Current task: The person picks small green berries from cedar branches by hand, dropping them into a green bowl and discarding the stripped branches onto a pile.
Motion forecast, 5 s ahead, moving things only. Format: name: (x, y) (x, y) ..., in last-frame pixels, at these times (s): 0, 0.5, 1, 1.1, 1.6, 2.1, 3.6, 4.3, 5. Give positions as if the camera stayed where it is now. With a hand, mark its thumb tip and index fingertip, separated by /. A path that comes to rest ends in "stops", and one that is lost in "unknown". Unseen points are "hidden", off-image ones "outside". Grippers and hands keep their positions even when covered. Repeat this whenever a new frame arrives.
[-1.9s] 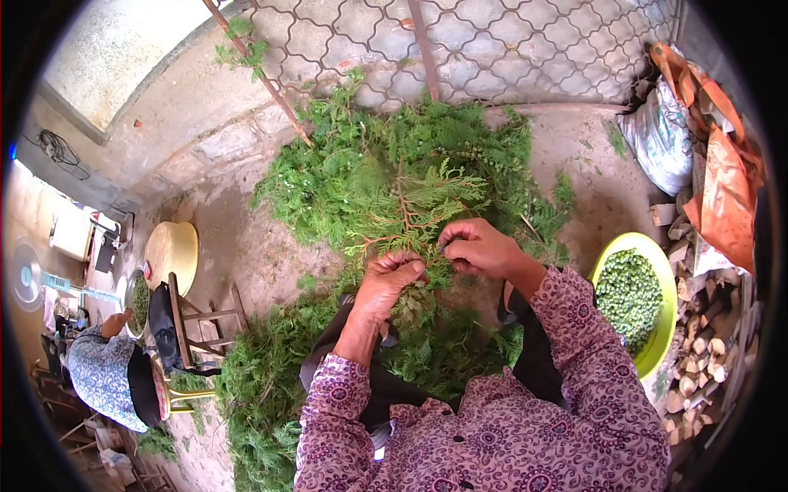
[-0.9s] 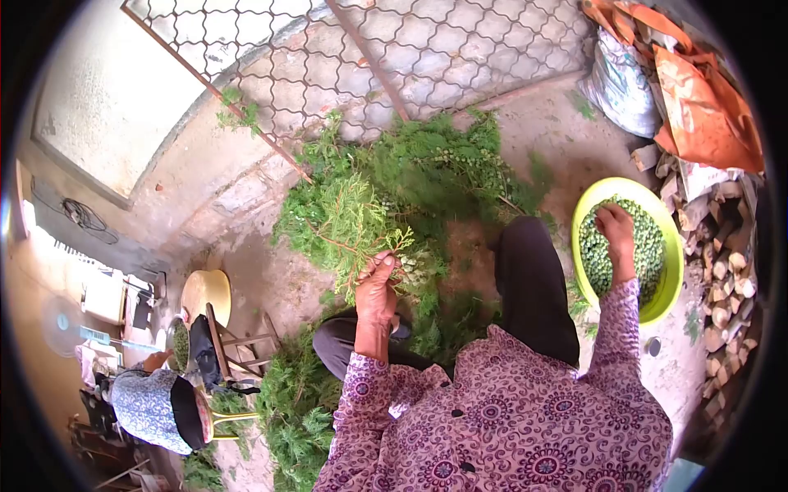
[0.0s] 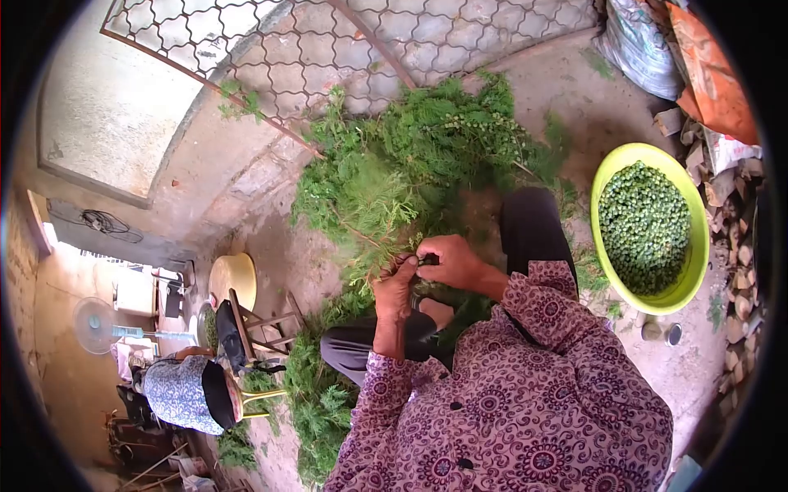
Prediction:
cedar sprig with brown stem: (379, 231) (400, 244) (391, 236) (380, 232) (377, 233) (382, 229) (383, 229) (370, 229) (378, 232)
right hand: (422, 271)/(423, 257) (429, 265)/(428, 256) (447, 225)/(447, 224) (448, 225)/(447, 223) (453, 230)/(447, 227) (432, 261)/(430, 255) (437, 256)/(432, 254) (449, 234)/(445, 233) (434, 259)/(435, 254)

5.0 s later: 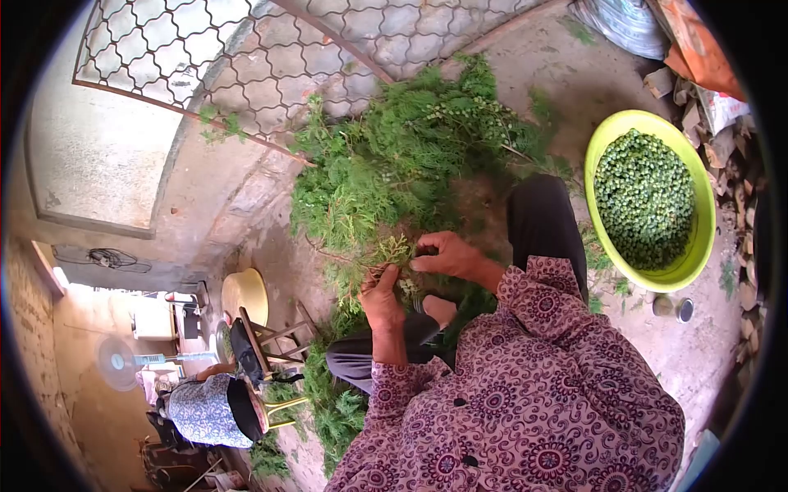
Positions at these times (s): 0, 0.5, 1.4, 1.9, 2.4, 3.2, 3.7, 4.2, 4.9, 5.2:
cedar sprig with brown stem: (359, 246) (365, 244) (353, 253) (357, 250) (365, 246) (370, 248) (375, 243) (370, 248) (350, 256) (350, 269)
handful of green berries: hidden hidden hidden (425, 255) (425, 253) (426, 254) (427, 252) (437, 260) (634, 150) hidden
left hand: (393, 267)/(389, 262) (399, 268)/(393, 261) (386, 262)/(383, 260) (394, 256)/(389, 255) (401, 251)/(396, 250) (401, 252)/(399, 252) (401, 252)/(399, 253) (386, 256)/(382, 253) (384, 278)/(379, 272) (378, 284)/(372, 280)
right hand: (417, 267)/(420, 261) (419, 257)/(421, 258) (417, 271)/(418, 263) (416, 270)/(417, 255) (416, 270)/(422, 248) (418, 266)/(418, 251) (419, 264)/(420, 254) (427, 248)/(424, 244) (622, 154)/(624, 137) (654, 204)/(659, 197)

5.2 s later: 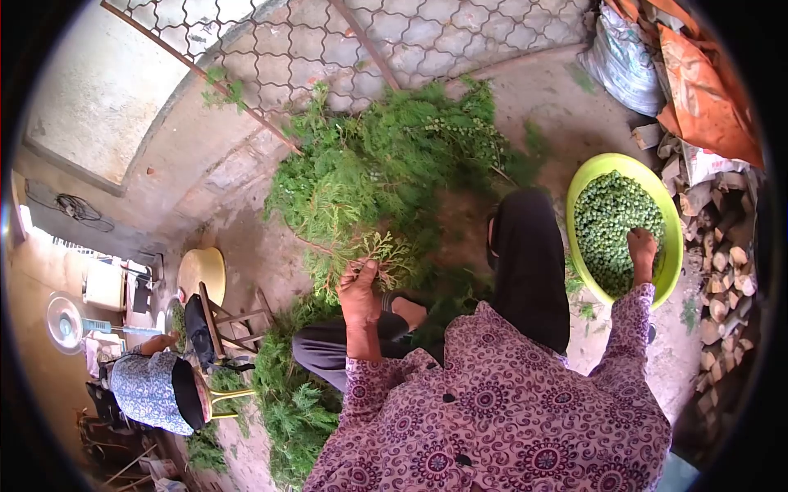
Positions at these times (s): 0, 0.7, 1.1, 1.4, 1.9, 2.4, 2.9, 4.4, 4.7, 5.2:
cedar sprig with brown stem: (347, 244) (230, 340) (268, 401) (293, 418) hidden hidden hidden hidden hidden hidden
bushy cedar branch: hidden hidden hidden hidden hidden hidden hidden (363, 194) (363, 192) (351, 184)
left hand: (373, 263)/(367, 258) (266, 351)/(264, 348) (293, 421)/(293, 420) (314, 445)/(315, 449) (290, 340)/(281, 341) (328, 219)/(320, 213) (300, 217)/(294, 214) (310, 219)/(301, 211) (304, 213)/(296, 209) (353, 198)/(330, 179)
right hand: (629, 233)/(633, 229) (579, 252)/(583, 250) (578, 255)/(582, 252) (577, 255)/(582, 252) (580, 260)/(585, 255) (542, 171)/(545, 160) (423, 230)/(422, 226) (394, 199)/(396, 200) (401, 191)/(405, 189) (368, 153)/(378, 163)

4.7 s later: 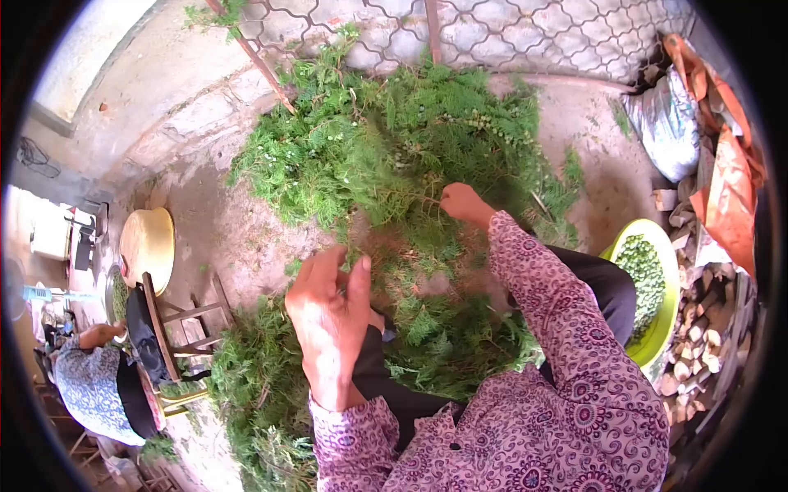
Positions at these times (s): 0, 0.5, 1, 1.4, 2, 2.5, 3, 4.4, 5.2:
bushy cedar branch: (388, 191) (453, 226) (444, 192) (408, 191) (377, 193) (377, 198) (392, 205) (356, 191) (364, 194)
left hand: (361, 263)/(343, 251) (455, 254)/(411, 203) (451, 165)/(421, 158) (345, 155)/(355, 154) (320, 167)/(333, 158) (327, 171)/(339, 161) (342, 169)/(354, 162) (291, 174)/(303, 168) (300, 171)/(314, 162)
right hand: (443, 203)/(445, 201) (503, 189)/(500, 203) (552, 122)/(526, 139) (566, 136)/(550, 147) (473, 250)/(481, 224) (469, 284)/(473, 266) (478, 299)/(486, 278) (429, 245)/(449, 255) (441, 248)/(440, 258)

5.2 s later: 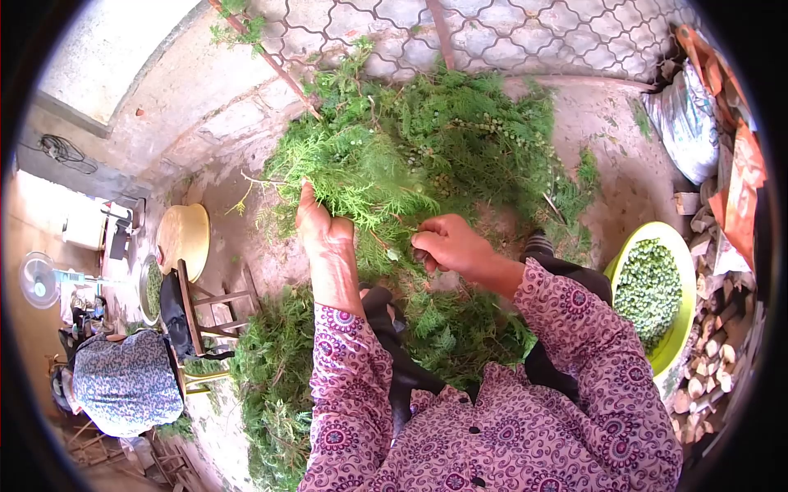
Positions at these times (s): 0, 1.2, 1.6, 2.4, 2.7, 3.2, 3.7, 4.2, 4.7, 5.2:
bushy cedar branch: (357, 194) (366, 213) (357, 198) (361, 209) (362, 216) (361, 211) (367, 209) (394, 189) (420, 176) (389, 186)
handful of green berries: hidden (432, 288) (446, 267) (474, 223) (485, 203) (483, 204) (481, 204) (479, 205) (477, 191) hidden
left hand: (303, 176)/(317, 169) (294, 183)/(306, 174) (308, 179)/(321, 170) (290, 177)/(308, 163) (297, 177)/(314, 166) (287, 176)/(305, 170) (296, 172)/(315, 169) (331, 162)/(355, 160) (405, 179)/(423, 180) (385, 177)/(396, 171)
right hand: (416, 241)/(419, 250) (435, 300)/(419, 298) (408, 274)/(418, 251) (418, 348)/(421, 343) (485, 188)/(479, 197) (450, 227)/(448, 223) (423, 245)/(426, 222) (466, 184)/(470, 187) (463, 197)/(470, 198) (425, 241)/(431, 234)

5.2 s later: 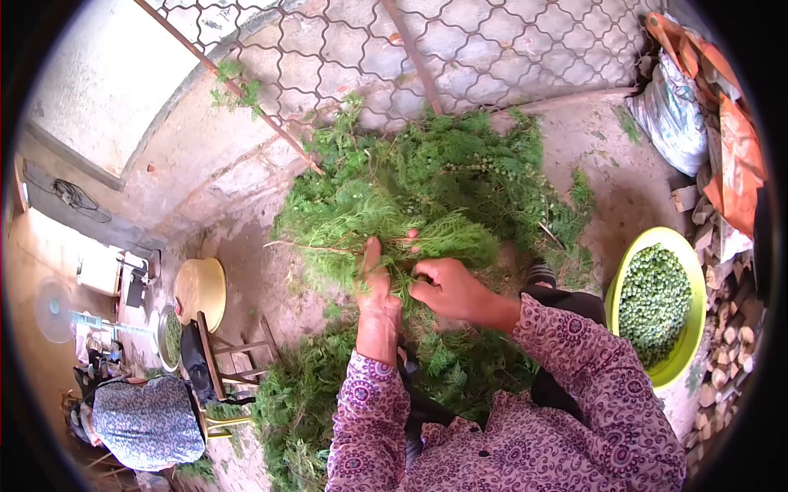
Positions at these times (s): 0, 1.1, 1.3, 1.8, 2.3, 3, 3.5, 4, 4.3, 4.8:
bushy cedar branch: (382, 244) (354, 260) (342, 267) (346, 293) (269, 358) (317, 455) hidden hidden hidden hidden
handful of green berries: hidden (452, 293) (475, 265) hidden hidden hidden hidden hidden hidden hidden
left hand: (377, 236)/(386, 229) (314, 243)/(331, 229) (313, 243)/(335, 232) (330, 263)/(346, 256) (267, 341)/(277, 334) (308, 481)/(305, 485) (321, 389)/(311, 387) (381, 305)/(377, 303) (384, 276)/(382, 265) (378, 269)/(378, 261)
right hand: (415, 290)/(421, 284) (439, 275)/(439, 288) (469, 244)/(468, 257) (716, 260)/(714, 254) (634, 345)/(633, 350) (617, 332)/(619, 329) (601, 288)/(602, 281) (458, 271)/(458, 262) (457, 289)/(455, 283) (455, 285)/(454, 281)

